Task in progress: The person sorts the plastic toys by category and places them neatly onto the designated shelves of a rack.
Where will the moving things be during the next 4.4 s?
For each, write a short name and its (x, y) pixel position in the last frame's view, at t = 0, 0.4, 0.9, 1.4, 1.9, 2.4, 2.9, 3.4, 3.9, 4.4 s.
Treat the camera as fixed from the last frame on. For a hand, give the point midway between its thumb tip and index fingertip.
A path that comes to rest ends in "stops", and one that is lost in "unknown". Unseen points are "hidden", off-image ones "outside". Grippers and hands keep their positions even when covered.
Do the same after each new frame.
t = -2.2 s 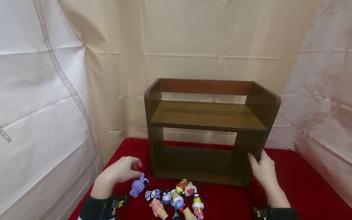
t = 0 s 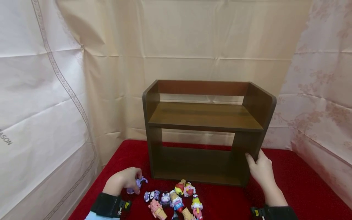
purple bunny figurine: (137, 185) (138, 184) (136, 179) (136, 168) (140, 168) (140, 169) (146, 167) (153, 166) (161, 166) (166, 163)
left hand: (141, 186) (141, 186) (140, 181) (140, 169) (144, 167) (145, 170) (150, 167) (157, 168) (164, 168) (168, 165)

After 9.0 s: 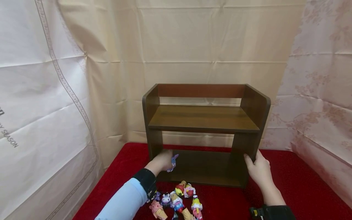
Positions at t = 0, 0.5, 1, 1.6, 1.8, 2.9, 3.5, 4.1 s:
left hand: (173, 161) (170, 161) (172, 160) (171, 162) (171, 162) (176, 157) (167, 164) (161, 174)

